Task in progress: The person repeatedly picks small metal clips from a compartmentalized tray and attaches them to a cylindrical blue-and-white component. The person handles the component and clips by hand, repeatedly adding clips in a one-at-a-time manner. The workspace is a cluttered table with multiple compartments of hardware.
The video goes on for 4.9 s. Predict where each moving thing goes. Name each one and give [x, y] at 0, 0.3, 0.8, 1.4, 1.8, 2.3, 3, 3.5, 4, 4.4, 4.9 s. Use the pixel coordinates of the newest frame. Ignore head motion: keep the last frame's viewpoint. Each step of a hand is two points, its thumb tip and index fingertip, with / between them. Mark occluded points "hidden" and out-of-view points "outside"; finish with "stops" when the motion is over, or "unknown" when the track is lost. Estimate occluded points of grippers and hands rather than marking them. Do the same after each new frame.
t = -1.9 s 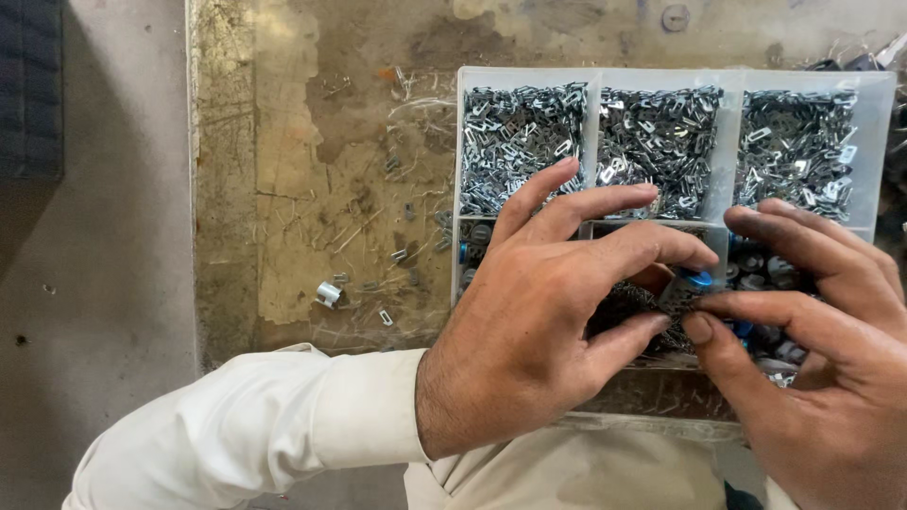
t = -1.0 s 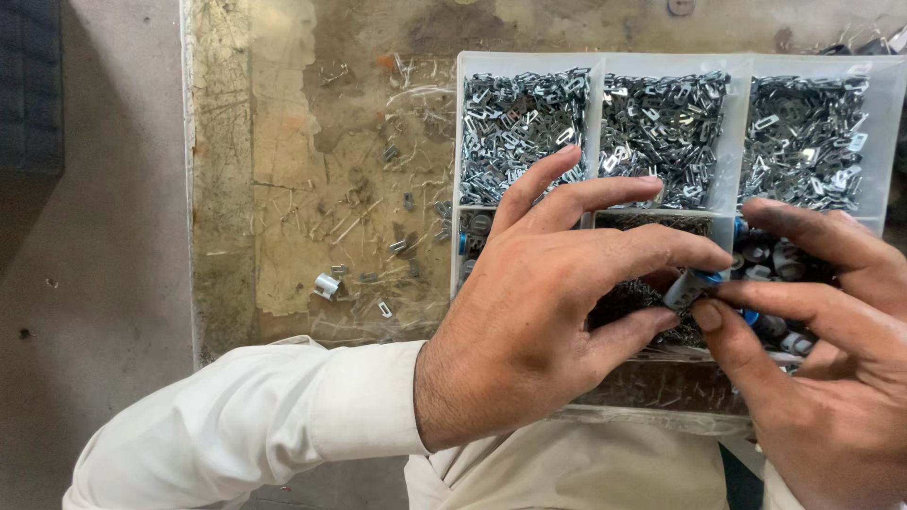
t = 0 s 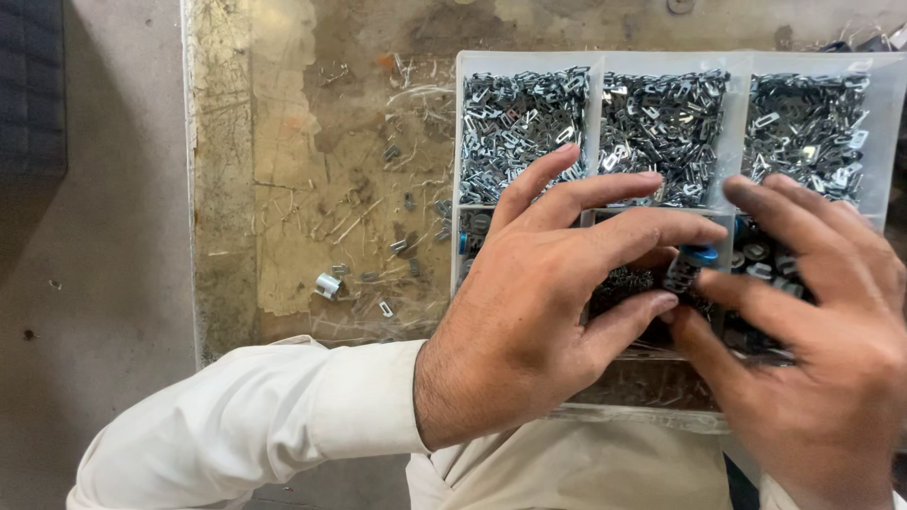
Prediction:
gray lock cylinder with blue cap: [687, 268] [684, 269] [692, 282] [681, 269] [689, 288] [683, 269] [692, 287] [695, 293] [689, 275] stops
left hand: [669, 307]/[715, 225] [665, 309]/[712, 224] [676, 331]/[711, 244] [664, 309]/[712, 224] [669, 336]/[708, 253] [664, 309]/[710, 229] [675, 335]/[713, 254] [670, 344]/[709, 256] [670, 319]/[716, 245] [666, 318]/[726, 247] [658, 311]/[720, 248]
right hand: [686, 319]/[709, 279] [690, 302]/[720, 283] [712, 288]/[737, 292] [683, 308]/[704, 277] [736, 301]/[748, 295] [683, 318]/[707, 278] [731, 304]/[742, 294] [725, 293]/[741, 297] [710, 301]/[729, 294] [695, 312]/[711, 293] [688, 310]/[717, 298]

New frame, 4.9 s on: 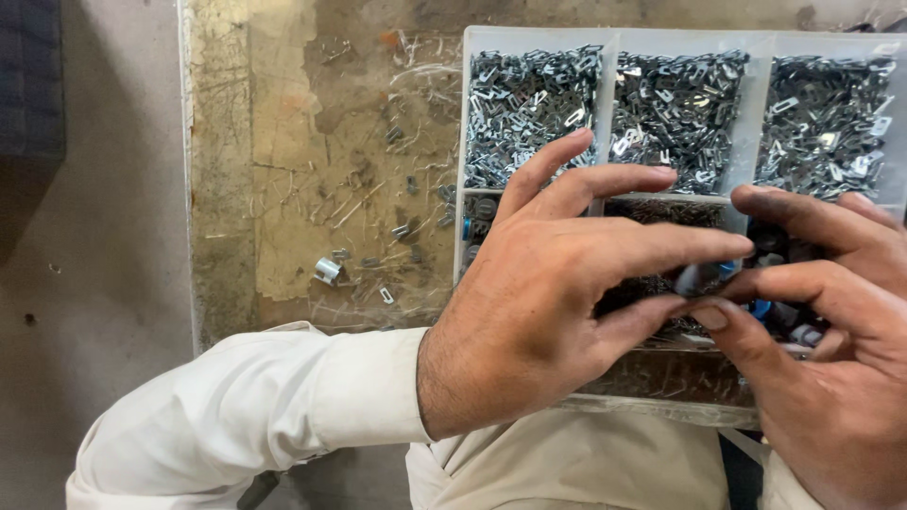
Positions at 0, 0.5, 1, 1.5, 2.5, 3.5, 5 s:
gray lock cylinder with blue cap: [706, 276] [683, 359] outside [665, 490] [586, 428] [611, 441] [639, 446]
black-headed keys on a ring: hidden hidden outside outside [834, 296] stops
left hand: [678, 309]/[746, 245] [660, 388]/[700, 333] outside/[688, 505] outside/[661, 455] [598, 467]/[586, 393] [619, 481]/[608, 406] [644, 485]/[638, 415]
right hand: [703, 311]/[734, 299] [896, 355]/outside outside outside [642, 399]/[647, 366] [638, 447]/[653, 422] [700, 420]/[719, 399]

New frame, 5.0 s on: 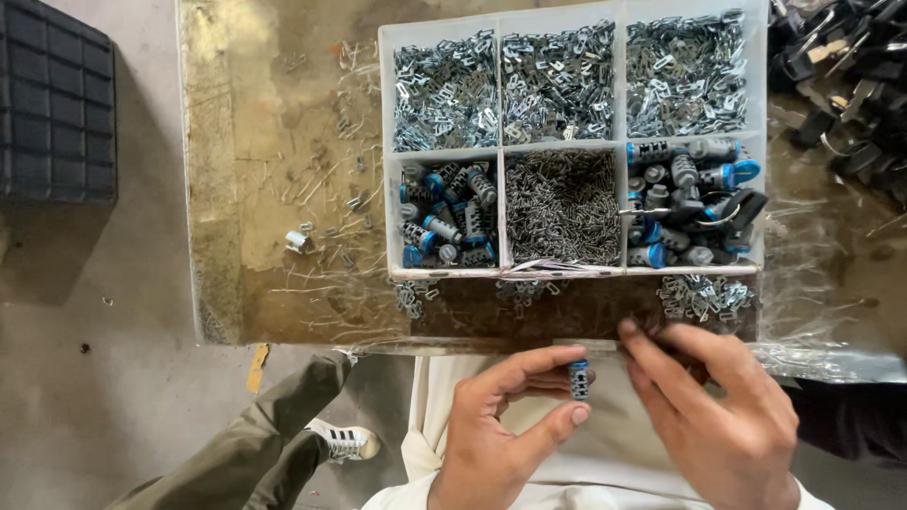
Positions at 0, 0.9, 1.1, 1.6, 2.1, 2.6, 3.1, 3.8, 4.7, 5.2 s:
gray lock cylinder with blue cap: [580, 381] [563, 379] [549, 376] [440, 367] [483, 365] [518, 375] [521, 370] [537, 372] [549, 371] [576, 371]
left hand: [585, 415]/[578, 356] [565, 412]/[560, 349] [552, 409]/[546, 344] [452, 393]/[438, 340] [494, 395]/[479, 336] [525, 406]/[514, 341] [528, 403]/[518, 341] [548, 404]/[533, 338] [554, 404]/[543, 338] [584, 405]/[571, 342]
right hand: [636, 355]/[641, 326] [584, 385]/[590, 361] [582, 374]/[579, 354] [469, 350]/[438, 306] [509, 377]/[507, 351] [539, 379]/[544, 358] [562, 362]/[556, 338] [564, 374]/[579, 353] [569, 378]/[574, 357] [689, 329]/[696, 302]

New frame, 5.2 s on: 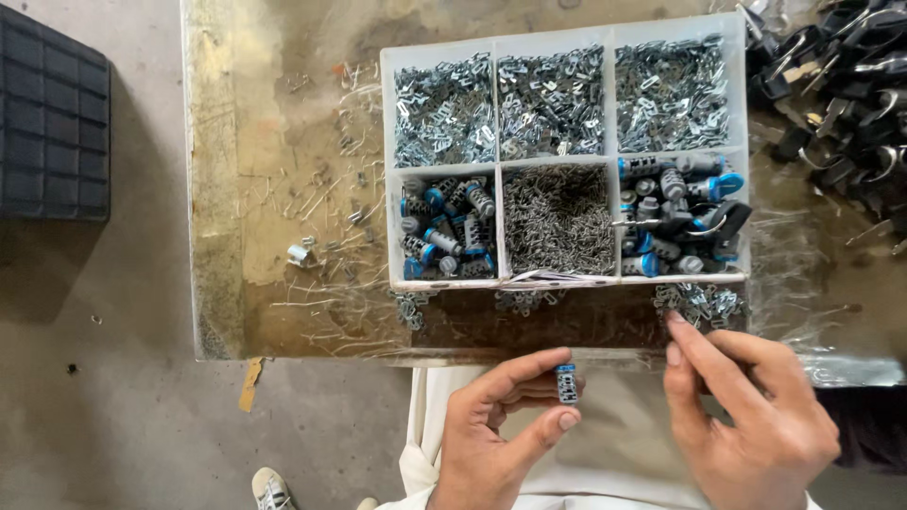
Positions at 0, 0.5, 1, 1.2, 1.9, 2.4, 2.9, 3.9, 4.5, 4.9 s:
gray lock cylinder with blue cap: [567, 384] [570, 384] [569, 387] [565, 390] [553, 385] [546, 388] [442, 374] [487, 380] [514, 384] [516, 382]
left hand: [575, 417]/[562, 355] [578, 419]/[565, 355] [578, 421]/[564, 358] [572, 422]/[559, 360] [559, 420]/[550, 356] [550, 422]/[543, 357] [455, 402]/[438, 347] [493, 408]/[482, 350] [519, 416]/[510, 352] [519, 413]/[513, 349]
right hand: [676, 340]/[682, 314] [640, 357]/[645, 326] [659, 347]/[666, 317] [651, 346]/[662, 314] [595, 399]/[602, 376] [570, 402]/[571, 378] [473, 361]/[446, 321] [516, 391]/[508, 366] [538, 399]/[539, 379] [546, 386]/[543, 363]

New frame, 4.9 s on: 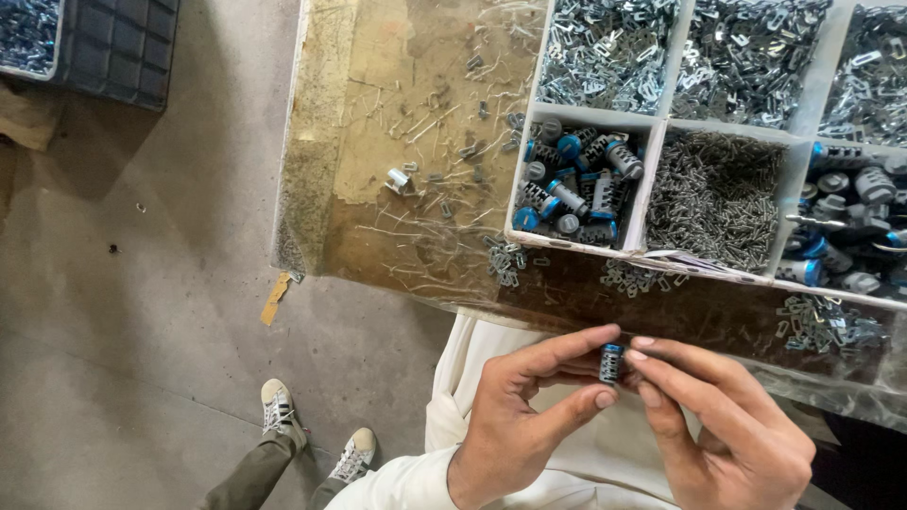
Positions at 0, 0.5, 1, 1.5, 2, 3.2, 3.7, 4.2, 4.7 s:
gray lock cylinder with blue cap: [611, 364] [631, 381] [584, 388] [600, 387] hidden hidden hidden hidden hidden
black-headed keys on a ring: [870, 235] [870, 235] outside [703, 402] hidden hidden hidden hidden hidden
gray lock cylinder with blue cap: hidden hidden hidden hidden hidden [688, 379] [782, 165] [783, 165] [776, 176]
left hand: [611, 397]/[612, 328] [621, 398]/[623, 359] [608, 391]/[615, 365] [587, 400]/[591, 372] [598, 365]/[580, 302] [697, 415]/[721, 333] [754, 218]/[809, 124] [751, 213]/[817, 121] [752, 232]/[794, 143]
right hand: [641, 376]/[644, 351] [642, 389]/[655, 351] outside [716, 395]/[716, 378] [593, 470]/[577, 457] [702, 376]/[700, 309] [754, 229]/[788, 178] [792, 216]/[817, 186] [810, 202]/[818, 193]

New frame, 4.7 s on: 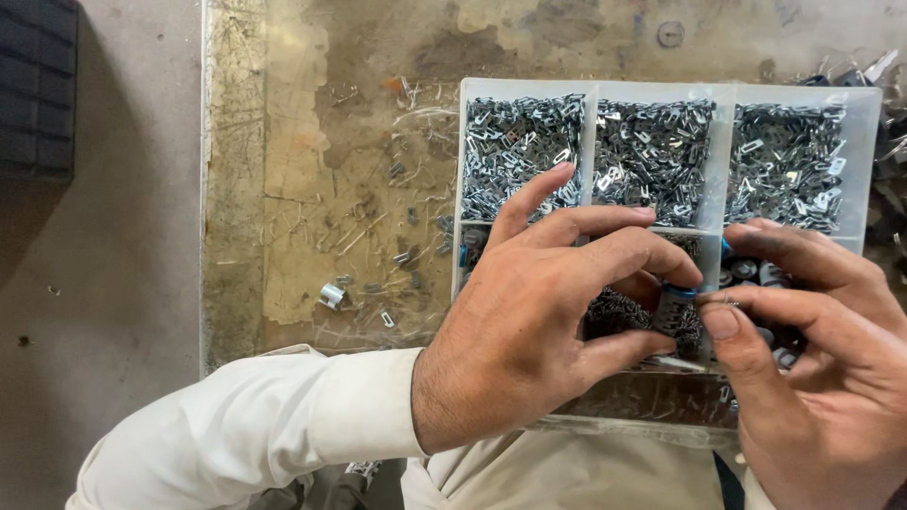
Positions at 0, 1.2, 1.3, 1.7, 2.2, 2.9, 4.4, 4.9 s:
left hand: [660, 357]/[686, 283] [656, 358]/[686, 284] [654, 357]/[686, 279] [651, 343]/[699, 273] [657, 342]/[711, 279] [661, 351]/[699, 271] [663, 344]/[696, 265] [654, 355]/[689, 277]
right hand: [709, 314]/[717, 302] [701, 317]/[712, 307] [698, 317]/[711, 305] [680, 323]/[701, 308] [679, 321]/[700, 306] [697, 330]/[711, 319] [668, 330]/[691, 302] [702, 325]/[713, 323]

